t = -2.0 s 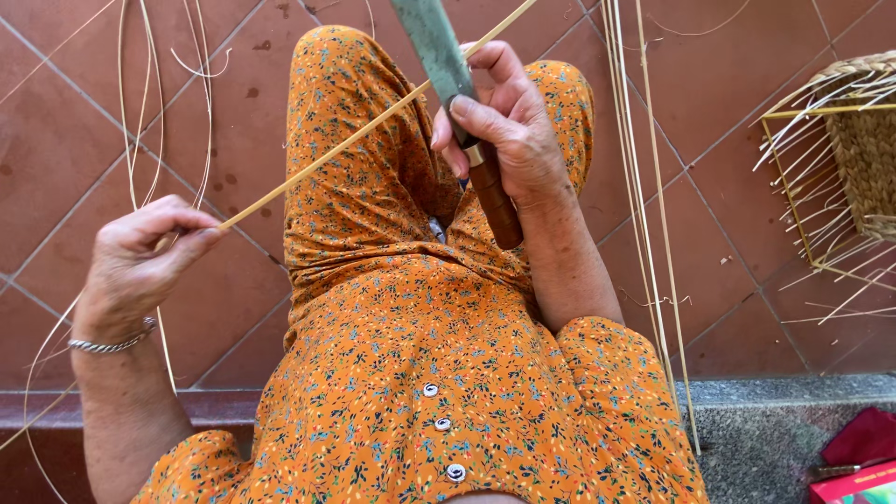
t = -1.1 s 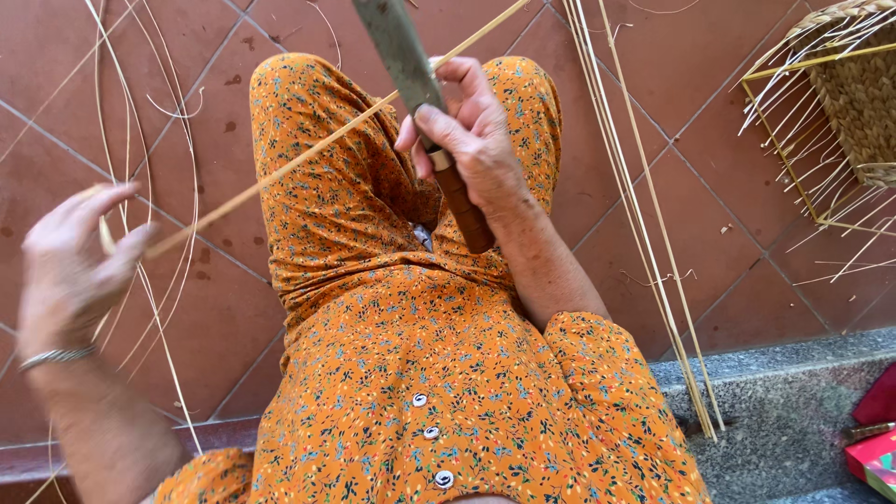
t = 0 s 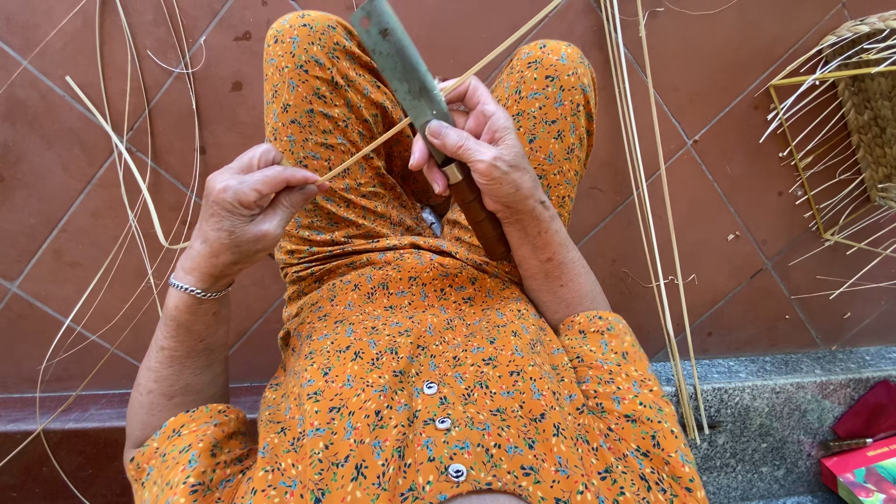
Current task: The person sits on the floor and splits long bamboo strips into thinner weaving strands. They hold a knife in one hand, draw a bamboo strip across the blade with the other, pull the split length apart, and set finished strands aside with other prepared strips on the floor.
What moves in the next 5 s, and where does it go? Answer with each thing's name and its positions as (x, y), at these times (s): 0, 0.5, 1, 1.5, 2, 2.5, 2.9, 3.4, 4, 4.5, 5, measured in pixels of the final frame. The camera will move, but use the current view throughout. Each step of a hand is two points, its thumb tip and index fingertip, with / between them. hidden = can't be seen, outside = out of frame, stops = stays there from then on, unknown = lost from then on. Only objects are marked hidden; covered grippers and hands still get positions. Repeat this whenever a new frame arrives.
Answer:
wooden-handled knife: (437, 130) (470, 97) (494, 90) (413, 152) (447, 133) (462, 129) (499, 109) (428, 142) (454, 131) (504, 116) (545, 110)
long bamboo strip: (367, 150) (352, 143) (349, 134) (381, 146) (352, 158) (350, 168) (336, 155) (389, 147) (376, 156) (358, 163) (341, 146)
left hand: (319, 191)/(313, 179) (266, 207)/(262, 193) (246, 203)/(248, 187) (372, 156)/(376, 144) (307, 192)/(307, 179) (292, 209)/(292, 197) (250, 202)/(254, 190) (377, 167)/(380, 143) (350, 185)/(346, 175) (296, 201)/(291, 190) (235, 190)/(232, 182)
right hand: (430, 127)/(431, 103) (470, 94)/(476, 72) (494, 77)/(508, 57) (411, 149)/(412, 124) (445, 133)/(455, 105) (461, 125)/(471, 97) (495, 105)/(508, 81) (426, 140)/(432, 117) (449, 136)/(458, 112) (503, 109)/(515, 86) (548, 103)/(564, 78)

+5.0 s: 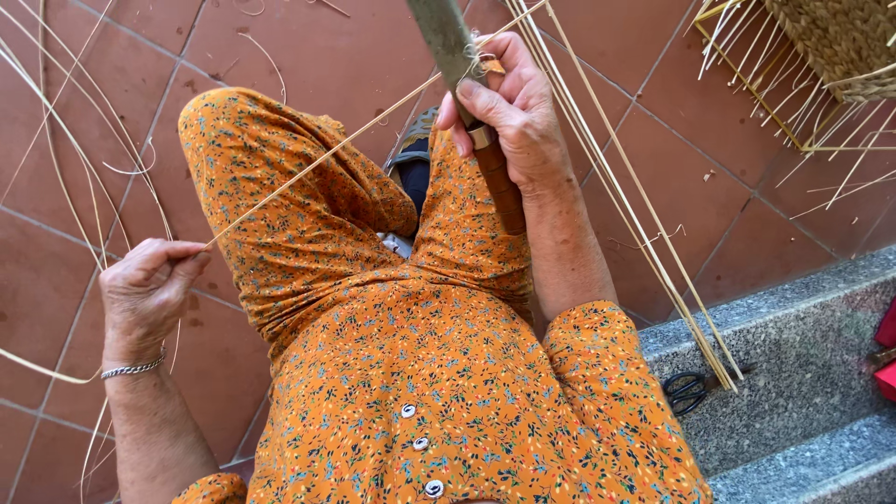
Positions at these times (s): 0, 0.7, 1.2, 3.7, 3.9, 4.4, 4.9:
wooden-handled knife: (466, 90) (614, 44) (504, 75) (437, 146) (434, 146) (408, 103) (417, 91)
long bamboo strip: (287, 183) (275, 175) (61, 290) outside (309, 61) (198, 215) (96, 232)
left hand: (205, 258)/(199, 250) (150, 259)/(144, 251) (173, 176)/(173, 168) outside (296, 60)/(278, 68) (178, 224)/(170, 217) (19, 254)/outside
right hand: (466, 82)/(474, 54) outside (511, 58)/outside (421, 93)/(383, 81) (406, 117)/(379, 102) (393, 33)/(339, 40) (374, 45)/(347, 19)

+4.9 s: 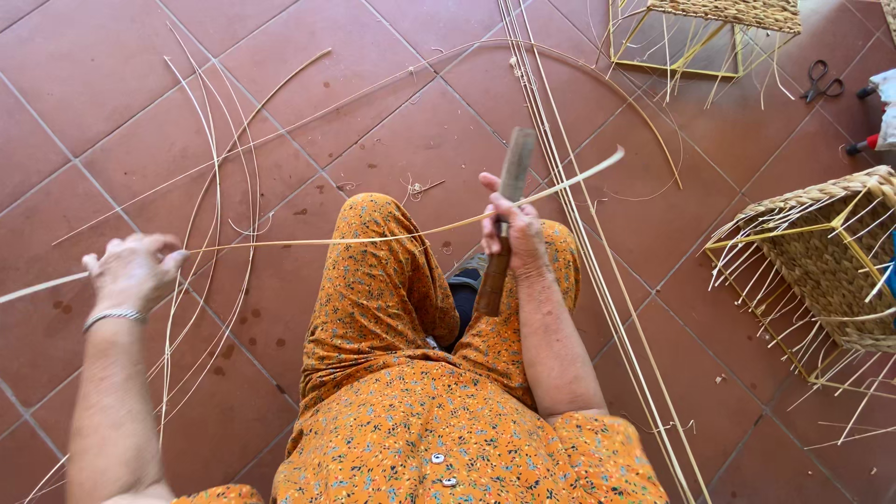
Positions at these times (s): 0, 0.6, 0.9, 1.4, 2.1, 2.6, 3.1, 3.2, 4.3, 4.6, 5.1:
wooden-handled knife: (504, 224) (377, 270) (447, 245) (548, 223) (503, 222) (488, 274) (486, 267) (486, 271) (488, 309) stops
long bamboo strip: (266, 244) (291, 311) (287, 262) (294, 265) (308, 287) (313, 263) (334, 248) (340, 245) (350, 236) stops
left hand: (199, 244)/(183, 222) (470, 199)/(460, 163) (399, 202)/(404, 193) (373, 267)/(375, 258) (428, 246)/(427, 212) (437, 239)/(438, 233) (450, 256)/(451, 246) (454, 263)/(453, 253) (454, 289)/(457, 277) stops
right hand: (489, 191)/(475, 174) (343, 258)/(336, 238) (430, 225)/(422, 210) (530, 199)/(540, 179) (467, 218)/(483, 191) (513, 257)/(472, 240) (508, 267)/(474, 245) (506, 272)/(468, 252) (509, 309)/(472, 317) (509, 308)/(470, 310) (502, 313)/(474, 305)

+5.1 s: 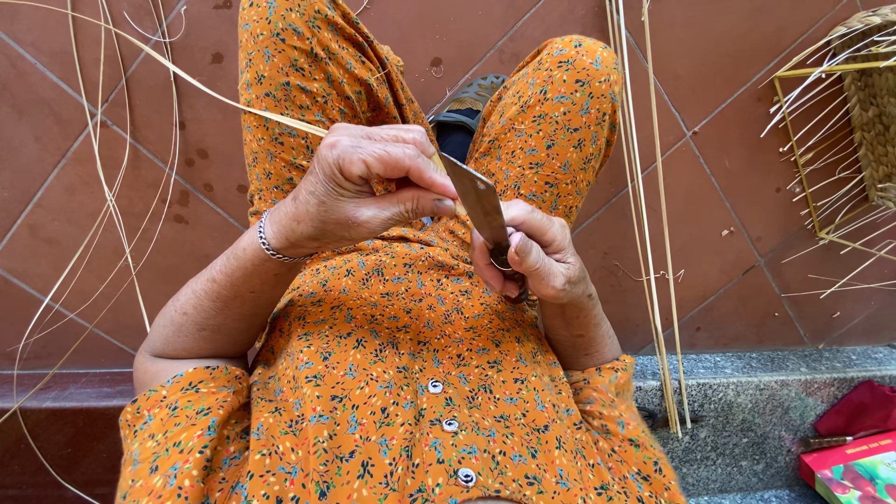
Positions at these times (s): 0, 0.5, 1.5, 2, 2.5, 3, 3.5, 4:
wooden-handled knife: (490, 228) (521, 217) (515, 253) (567, 308) (644, 388) (638, 93) (633, 36) (640, 23)
long bamboo strip: (266, 115) (272, 139) (309, 130) (263, 178) (330, 238) (319, 178) (302, 185) (462, 126)
left hand: (449, 212)/(446, 195) (436, 192)/(443, 180) (449, 244)/(449, 246) outside (438, 440)/(448, 394) (484, 270)/(481, 252) (468, 189)/(470, 177) (454, 147)/(461, 146)
right hand: (518, 242)/(476, 221) (551, 242)/(500, 169) (567, 265)/(479, 276) outside (664, 409)/(514, 393) (706, 67)/(616, 36) outside outside

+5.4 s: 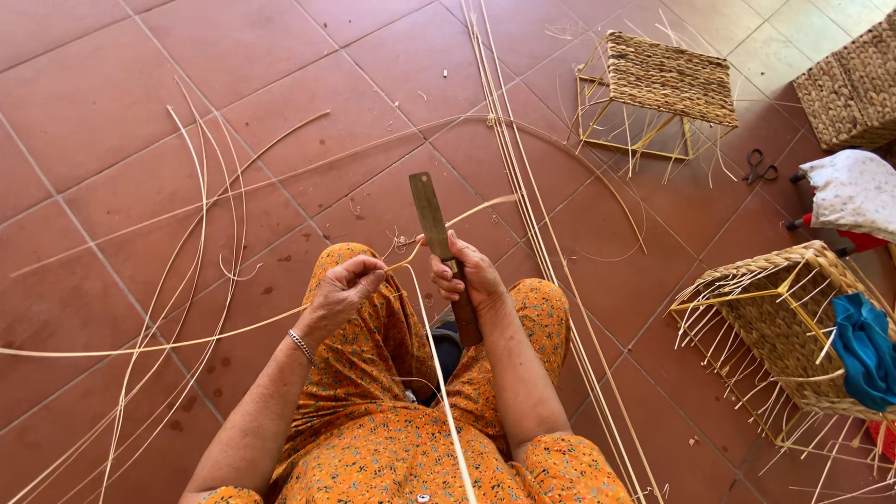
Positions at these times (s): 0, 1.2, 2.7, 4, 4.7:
wooden-handled knife: (444, 259) (453, 261) (547, 365) (479, 250) (499, 250)
long bamboo strip: (396, 266) (399, 251) (418, 375) (435, 302) (392, 277)
left hand: (394, 266)/(401, 264) (392, 245)/(391, 243) (400, 351)/(396, 332) (414, 304)/(413, 303) (390, 282)/(393, 281)
right hand: (451, 226)/(416, 235) (464, 230)/(422, 224) (552, 388)/(489, 409) (491, 226)/(459, 224) (515, 223)/(468, 211)

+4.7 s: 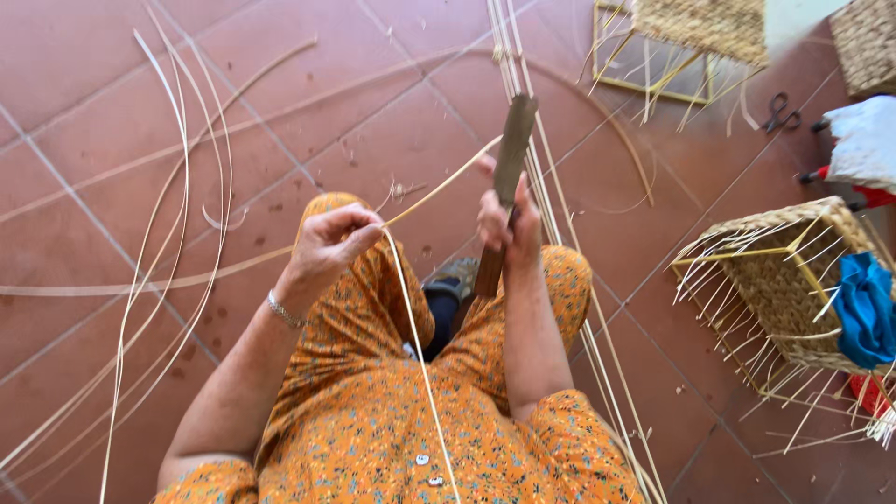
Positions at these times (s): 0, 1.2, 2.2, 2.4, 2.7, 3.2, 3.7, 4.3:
wooden-handled knife: (504, 196) (443, 215) (458, 207) (446, 209) (460, 214) (477, 466) (582, 344) (480, 224)
long bamboo strip: (388, 224) (402, 224) (381, 194) (411, 187) (437, 203) (518, 413) (479, 406) (444, 302)
left hand: (385, 229)/(389, 228) (409, 221)/(416, 220) (380, 189)/(385, 189) (403, 187)/(401, 182) (428, 210)/(424, 204) (431, 421)/(432, 401) (417, 324)/(413, 302) (439, 299)/(435, 289)
right hand: (522, 166)/(471, 153) (452, 184)/(411, 192) (473, 166)/(423, 161) (464, 180)/(419, 180) (484, 208)/(438, 202) (518, 427)/(455, 437) (577, 369)/(499, 387) (505, 216)/(456, 207)

